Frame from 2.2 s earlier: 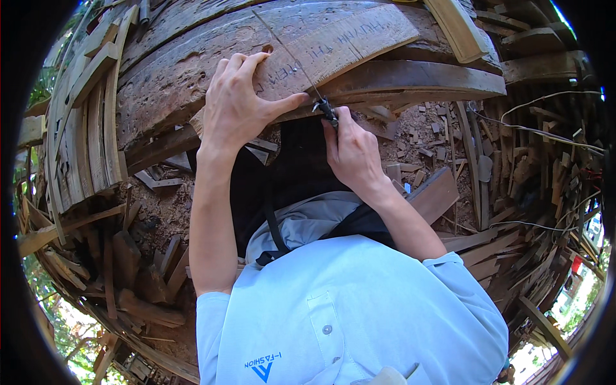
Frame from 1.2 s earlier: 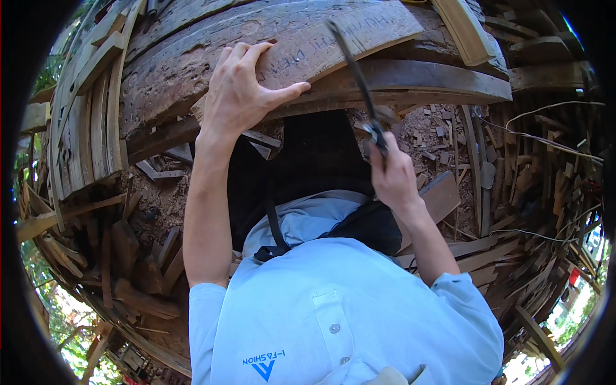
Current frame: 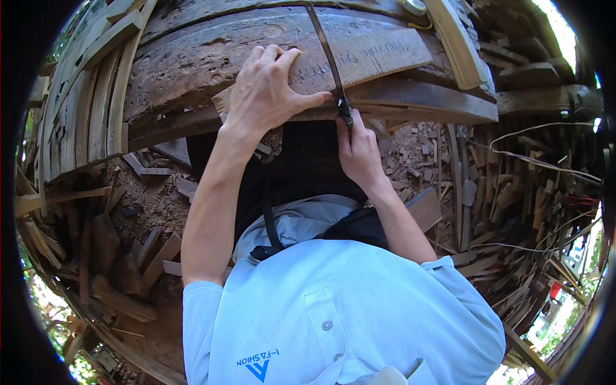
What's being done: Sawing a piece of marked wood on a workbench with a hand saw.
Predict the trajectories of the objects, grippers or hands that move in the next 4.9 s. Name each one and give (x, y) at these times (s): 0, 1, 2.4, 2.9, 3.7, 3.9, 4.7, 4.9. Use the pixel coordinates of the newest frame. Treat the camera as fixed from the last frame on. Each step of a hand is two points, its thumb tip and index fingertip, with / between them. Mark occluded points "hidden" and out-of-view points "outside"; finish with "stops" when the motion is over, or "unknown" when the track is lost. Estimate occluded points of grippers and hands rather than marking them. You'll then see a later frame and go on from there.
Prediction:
hand saw with black handle: (338, 82) (329, 81) (320, 88) (354, 132) (361, 85) (363, 93) (350, 97) (348, 94)
left hand: (325, 97)/(293, 49) (318, 94)/(293, 48) (315, 93)/(287, 48) (323, 94)/(288, 48) (333, 87)/(331, 77) (347, 95)/(354, 95) (348, 108)/(348, 103) (346, 103)/(346, 102)
right hand: (336, 122)/(342, 119) (333, 119)/(343, 117) (329, 121)/(339, 118) (359, 169)/(364, 164) (362, 124)/(356, 143) (365, 138)/(357, 159) (348, 150)/(340, 157) (349, 148)/(344, 155)

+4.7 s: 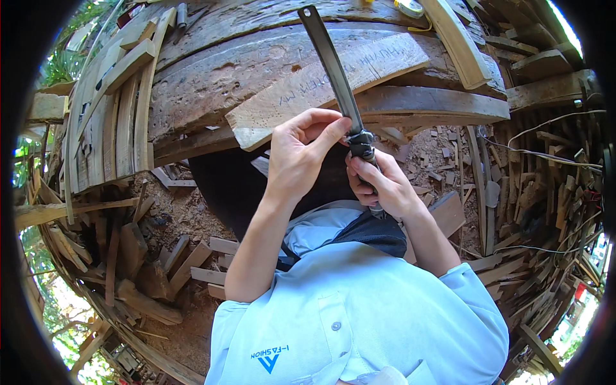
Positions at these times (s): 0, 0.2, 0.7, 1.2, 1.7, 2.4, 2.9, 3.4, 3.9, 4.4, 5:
hand saw with black handle: (350, 112) (348, 108) (386, 109) (392, 120) (368, 112) (344, 105) (341, 102) (351, 107) (368, 104) (339, 94) (341, 91)
wooden plank with handwriting: (325, 84) (325, 84) (331, 79) (327, 79) (338, 76) (337, 69) (341, 65) (336, 67) stops
left hand: (347, 123)/(347, 118) (345, 118)/(346, 117) (327, 110)/(320, 96) (333, 101)/(330, 99) (319, 117)/(283, 75) (332, 105)/(292, 62) (331, 106)/(291, 64) (332, 101)/(291, 65) (332, 108)/(294, 67) (335, 108)/(295, 66) (335, 103)/(291, 64)
right hand: (351, 162)/(346, 169) (353, 160)/(350, 167) (378, 153)/(378, 161) (383, 158)/(383, 164) (374, 152)/(374, 149) (356, 138)/(365, 134) (354, 135)/(362, 130) (361, 144)/(366, 139) (377, 145)/(383, 142) (349, 128)/(359, 127) (353, 129)/(359, 126)

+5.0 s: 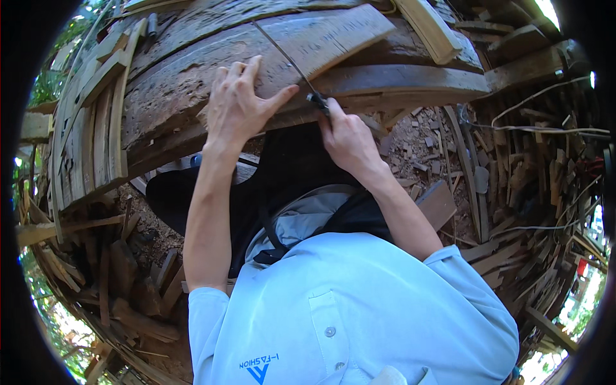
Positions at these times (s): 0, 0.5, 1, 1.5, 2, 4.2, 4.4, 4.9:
hand saw with black handle: (305, 80) (355, 112) (304, 86) (299, 79) (318, 82) (332, 63) (328, 45) (333, 61)
left hand: (297, 90)/(252, 58) (295, 92)/(254, 58) (293, 92)/(255, 58) (295, 93)/(255, 59) (308, 95)/(268, 55) stops
right hand: (320, 117)/(327, 114) (362, 150)/(364, 146) (316, 117)/(325, 113) (312, 112)/(321, 109) (325, 118)/(333, 115) (338, 100)/(344, 97) (320, 83)/(323, 75) (327, 106)/(334, 104)

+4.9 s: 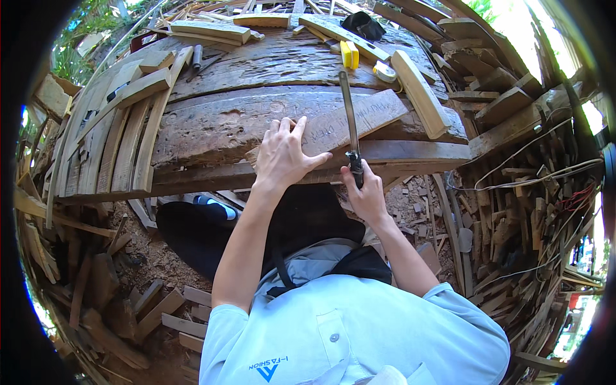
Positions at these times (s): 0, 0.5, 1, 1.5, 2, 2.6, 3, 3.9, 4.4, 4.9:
hand saw with black handle: (352, 133) (337, 146) (329, 149) (339, 154) (343, 144) (337, 140) (337, 140) (335, 138) (337, 138) (373, 190)
right hand: (344, 169)/(348, 169) (341, 176)/(346, 174) (335, 178)/(341, 174) (344, 190)/(345, 187) (348, 176)/(352, 177) (340, 168)/(345, 170) (341, 167)/(346, 170) (337, 167)/(341, 169) (339, 167)/(343, 170) (380, 218)/(380, 215)

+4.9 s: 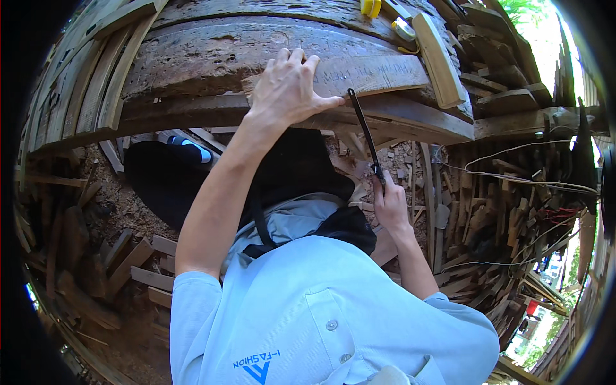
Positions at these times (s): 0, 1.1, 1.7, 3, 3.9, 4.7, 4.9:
hand saw with black handle: (371, 147) (353, 88) (351, 86) (376, 121) (426, 16) outside (125, 2)
wooden plank with handwriting: (337, 77) (341, 72) (341, 73) (342, 72) (290, 62) (280, 67) (284, 68)
left hand: (338, 99)/(310, 56) (336, 99)/(309, 56) (337, 101)/(310, 57) (307, 113)/(270, 55) (226, 116)/(192, 73) (234, 115)/(200, 73) (235, 116)/(202, 76)
right hand: (373, 178)/(373, 175) (353, 119)/(353, 120) (353, 117)/(351, 116) (373, 155)/(375, 154) (420, 45)/(426, 45) (129, 16)/outside (137, 17)/outside

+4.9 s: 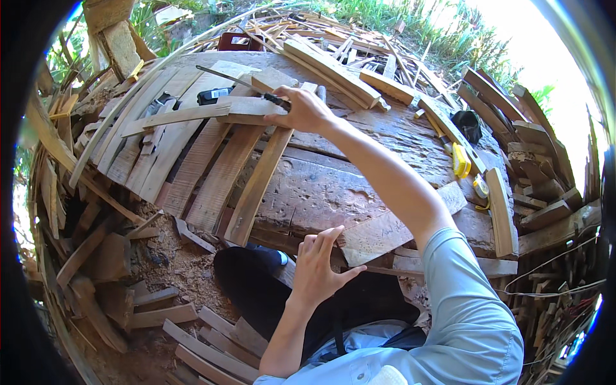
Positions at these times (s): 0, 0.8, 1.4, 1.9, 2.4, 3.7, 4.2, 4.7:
hand saw with black handle: (255, 89) (469, 102) (427, 76) (481, 196) (481, 273) (461, 257) (483, 244) (484, 255)
wooden plank with handwriting: (397, 225) (392, 221) (381, 227) (390, 190) stops
short yellowish wood block: (388, 87) (388, 87) (382, 83) (458, 201) (451, 255) (431, 253) stops
left hand: (363, 269)/(342, 227) (348, 268)/(331, 228) (340, 265)/(330, 221) (408, 232)/(386, 190) (446, 270)/(455, 241) outside/(519, 384) unknown
right hand: (269, 118)/(279, 92) (457, 122)/(465, 120) (394, 97)/(406, 92) (471, 221)/(463, 238) (465, 295)/(459, 296) (452, 282)/(450, 280) (464, 267)/(460, 266) (466, 273)/(462, 272)

